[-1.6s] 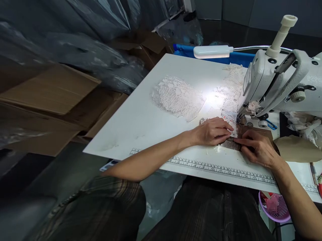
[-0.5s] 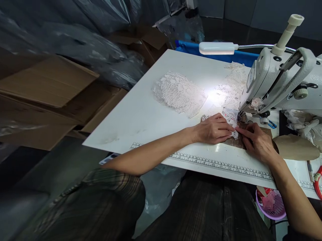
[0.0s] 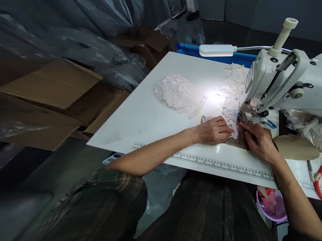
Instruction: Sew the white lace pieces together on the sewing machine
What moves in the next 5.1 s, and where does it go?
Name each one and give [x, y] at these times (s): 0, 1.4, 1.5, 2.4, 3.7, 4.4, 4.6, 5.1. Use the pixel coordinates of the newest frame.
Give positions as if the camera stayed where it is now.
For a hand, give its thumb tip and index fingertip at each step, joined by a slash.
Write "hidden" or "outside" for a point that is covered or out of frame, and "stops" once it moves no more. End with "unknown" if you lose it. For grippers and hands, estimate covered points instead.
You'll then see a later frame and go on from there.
white lace piece: [227, 124] [227, 123] [227, 123] [227, 123] [227, 119] [227, 117] [227, 116] [228, 113]
left hand: [231, 136]/[230, 138] [232, 135]/[234, 125] [232, 134]/[234, 125] [229, 129]/[234, 125] [229, 123]/[237, 122] [229, 123]/[237, 123] [230, 122]/[237, 121] [233, 127]/[234, 128]
right hand: [246, 132]/[238, 123] [242, 139]/[232, 136] [242, 139]/[232, 136] [242, 139]/[232, 135] [241, 136]/[233, 130] stops

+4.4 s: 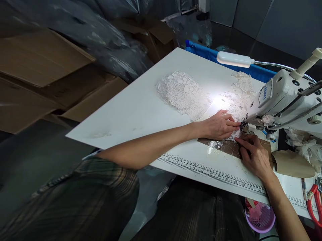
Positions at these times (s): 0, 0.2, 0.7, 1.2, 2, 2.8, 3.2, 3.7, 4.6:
white lace piece: [230, 125] [230, 124] [231, 121] [232, 119] [234, 116] [233, 121] [234, 121] [235, 120] [234, 118]
left hand: [232, 132]/[239, 132] [232, 131]/[239, 130] [235, 137]/[236, 137] [235, 133]/[237, 131] [237, 128]/[237, 130] [237, 132]/[234, 135] [235, 133]/[234, 136] [234, 135]/[234, 137] [233, 135]/[235, 136]
right hand: [243, 145]/[234, 138] [243, 145]/[234, 138] [243, 145]/[235, 138] [243, 141]/[237, 133] [251, 137]/[246, 136] [245, 141]/[238, 133] [244, 143]/[236, 134] [248, 140]/[240, 132] [244, 143]/[237, 132]

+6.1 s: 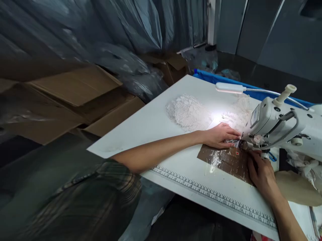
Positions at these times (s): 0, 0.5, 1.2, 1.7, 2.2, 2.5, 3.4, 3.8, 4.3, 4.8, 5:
white lace piece: hidden hidden [187, 116] [212, 143] [216, 151] [218, 157] [224, 151] [225, 153] [223, 151] [225, 150] [226, 149]
left hand: [233, 145]/[239, 141] [247, 115]/[244, 117] [194, 106]/[192, 113] [215, 141]/[210, 141] [216, 138]/[212, 139] [225, 147]/[225, 148] [235, 130]/[237, 131] [236, 148]/[235, 145] [234, 158]/[238, 156] [233, 157]/[233, 157] [233, 155]/[233, 156]
right hand: [249, 158]/[245, 150] [248, 157]/[244, 150] [255, 154]/[259, 149] [254, 154]/[258, 149] [258, 153]/[260, 149] [238, 164]/[234, 153] [241, 154]/[238, 153] [242, 152]/[240, 155] [237, 159]/[233, 159] [246, 155]/[240, 152] [242, 156]/[236, 149]

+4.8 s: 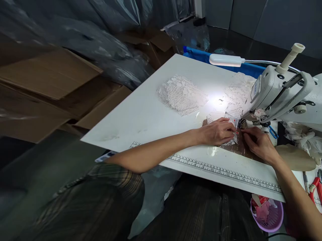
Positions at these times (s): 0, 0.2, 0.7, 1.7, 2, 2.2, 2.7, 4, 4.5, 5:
white lace piece: [225, 131] [225, 130] [225, 131] [225, 131] [224, 131] [225, 131] [224, 130] [227, 126] [227, 124] [227, 123]
left hand: [233, 137]/[232, 138] [233, 135]/[233, 137] [232, 135]/[230, 138] [231, 136]/[233, 139] [231, 136]/[231, 139] [230, 136]/[232, 139] [231, 134]/[232, 132] [233, 130]/[238, 128] stops
right hand: [245, 134]/[240, 132] [242, 135]/[236, 130] [244, 136]/[238, 130] [242, 140]/[235, 135] [240, 144]/[232, 140] [240, 145]/[232, 140] [238, 145]/[231, 139] [240, 143]/[233, 136] [239, 143]/[233, 136] [240, 140]/[234, 135]

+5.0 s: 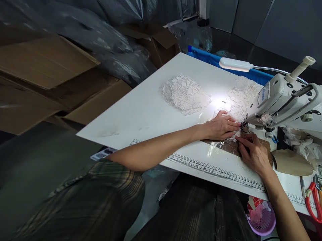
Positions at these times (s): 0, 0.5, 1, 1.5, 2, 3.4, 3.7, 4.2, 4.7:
white lace piece: [229, 125] [230, 124] [230, 124] [229, 123] [231, 124] [230, 121] [231, 121] [230, 120] [230, 118]
left hand: [234, 132]/[240, 132] [234, 132]/[240, 131] [236, 133]/[237, 136] [236, 130]/[238, 131] [235, 125]/[237, 122] [236, 133]/[235, 135] [235, 134]/[235, 135] [235, 134]/[235, 132] [236, 135]/[236, 129]
right hand: [241, 143]/[235, 138] [241, 142]/[235, 137] [240, 142]/[235, 136] [241, 139]/[237, 132] [254, 137]/[251, 136] [246, 140]/[239, 133] [244, 141]/[237, 134] [243, 141]/[238, 133] [243, 141]/[240, 133]

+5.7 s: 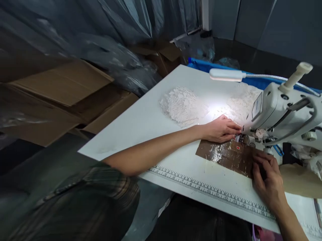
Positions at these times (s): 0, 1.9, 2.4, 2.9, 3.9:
white lace piece: hidden [225, 152] [225, 152] [224, 153] [234, 159]

